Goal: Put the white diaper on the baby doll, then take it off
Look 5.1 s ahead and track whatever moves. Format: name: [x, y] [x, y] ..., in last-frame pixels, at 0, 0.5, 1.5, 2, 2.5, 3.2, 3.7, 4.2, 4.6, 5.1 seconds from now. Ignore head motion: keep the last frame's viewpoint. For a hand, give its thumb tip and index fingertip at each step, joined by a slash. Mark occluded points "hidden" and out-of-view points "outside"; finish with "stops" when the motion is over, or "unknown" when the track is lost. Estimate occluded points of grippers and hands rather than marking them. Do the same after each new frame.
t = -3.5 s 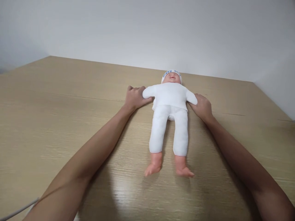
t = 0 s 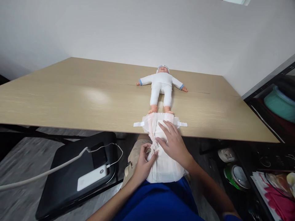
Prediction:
baby doll in white clothes: [162, 83] [162, 83] [159, 78] [159, 74] [157, 74] [159, 75] [158, 76] [159, 81] stops
white diaper: [162, 146] [159, 130] [159, 120] [158, 101] [154, 92] [157, 94] stops
left hand: [158, 152]/[152, 146] [146, 110]/[155, 103] [170, 88]/[174, 84] [168, 77]/[171, 70] [168, 76]/[170, 71] [168, 81]/[170, 74] [167, 87]/[169, 82] [161, 95]/[163, 89] [143, 104]/[151, 101] [149, 106]/[153, 102]
right hand: [157, 137]/[157, 123] [152, 131]/[153, 120] [150, 114]/[152, 105] [152, 94]/[154, 90] [161, 97]/[158, 95] [168, 103]/[164, 99] [170, 100]/[170, 93] [170, 97]/[166, 90] [176, 102]/[169, 104] [172, 104]/[168, 103]

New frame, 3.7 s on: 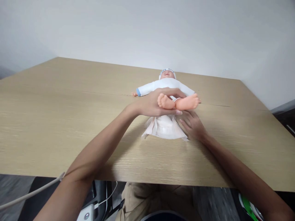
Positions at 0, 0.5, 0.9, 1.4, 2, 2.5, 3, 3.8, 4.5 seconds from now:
baby doll in white clothes: [168, 93] [168, 97] [167, 97] [167, 97] [167, 97] [166, 93] [165, 105] stops
white diaper: [165, 123] [165, 123] [165, 123] [166, 124] [168, 101] [165, 98] [164, 112] [165, 115] [164, 114]
left hand: [183, 116]/[186, 104] [173, 127]/[175, 114] [144, 128]/[155, 124] [152, 135]/[159, 125] [160, 91]/[155, 93] [161, 82]/[155, 91] [160, 93]/[148, 101] [183, 112]/[179, 106] [179, 111]/[181, 98]
right hand: [181, 120]/[180, 110] [183, 119]/[177, 108] [189, 122]/[179, 124] [185, 129]/[179, 126] [177, 93]/[176, 98] [174, 90]/[171, 90] [176, 103]/[178, 107] [184, 116]/[190, 118] [174, 102]/[179, 107]

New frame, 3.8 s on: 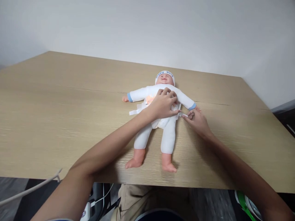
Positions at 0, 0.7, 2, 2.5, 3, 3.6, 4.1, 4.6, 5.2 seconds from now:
left hand: [180, 111]/[176, 105] [176, 110]/[179, 96] [137, 110]/[134, 109] [138, 111]/[132, 111] [142, 97]/[138, 96] [148, 94]/[149, 93] [150, 98]/[148, 97] [149, 134]/[147, 135] [155, 126]/[150, 128]
right hand: [182, 115]/[188, 117] [171, 100]/[177, 106] [158, 100]/[156, 94] [148, 97]/[140, 98] [142, 102]/[149, 106] [151, 98]/[159, 102] [156, 99]/[156, 95] [165, 148]/[166, 151] [165, 133]/[163, 129]

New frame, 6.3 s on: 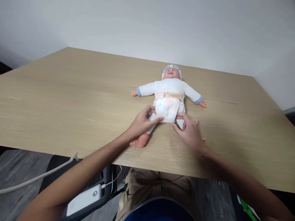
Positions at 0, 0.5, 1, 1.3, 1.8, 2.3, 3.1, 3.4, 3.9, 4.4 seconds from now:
baby doll in white clothes: [170, 98] [170, 98] [170, 98] [170, 98] [170, 98] [170, 98] [169, 101] [169, 101] [208, 180] outside
white diaper: [168, 107] [169, 107] [169, 108] [168, 108] [168, 108] [168, 109] [168, 111] [169, 111] [226, 199] outside
left hand: [163, 118]/[159, 112] [165, 116]/[163, 113] [165, 117]/[162, 116] [164, 115]/[163, 113] [161, 114]/[160, 113] [159, 115]/[156, 114] [153, 93]/[146, 89] [157, 94]/[152, 93] [151, 163]/[151, 144] unknown
right hand: [174, 124]/[174, 117] [169, 128]/[172, 119] [176, 118]/[180, 119] [173, 119]/[175, 122] [174, 120]/[177, 123] [176, 121]/[177, 121] [185, 97]/[187, 91] [183, 98]/[183, 92] [205, 140]/[196, 125] [179, 200]/[171, 187]

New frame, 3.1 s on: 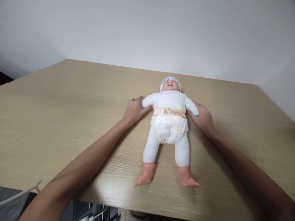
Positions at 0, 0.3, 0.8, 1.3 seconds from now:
baby doll in white clothes: [169, 115] [169, 117] outside outside
white diaper: [169, 126] [170, 127] outside outside
left hand: [152, 106]/[145, 101] [157, 108]/[151, 106] [147, 207]/[149, 174] unknown
right hand: [188, 111]/[189, 103] [185, 112]/[185, 105] [217, 175]/[204, 150] outside

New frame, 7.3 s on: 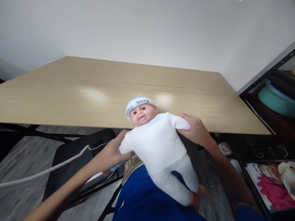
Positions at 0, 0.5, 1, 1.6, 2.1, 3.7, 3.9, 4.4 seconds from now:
baby doll in white clothes: [166, 161] [160, 112] [158, 94] [156, 80] stops
white diaper: hidden hidden hidden hidden hidden [168, 152] [169, 171] [160, 135]
left hand: [136, 149]/[135, 135] [146, 106]/[140, 104] [146, 91]/[140, 90] [147, 80]/[141, 79] [142, 82]/[139, 78] [170, 144]/[165, 149] [165, 170]/[156, 173] [159, 142]/[152, 134]
right hand: [178, 126]/[175, 119] [177, 109]/[179, 106] [172, 93]/[175, 93] [168, 82]/[172, 82] [175, 86]/[177, 83] [167, 143]/[168, 145] [172, 162]/[169, 158] [166, 139]/[167, 134]

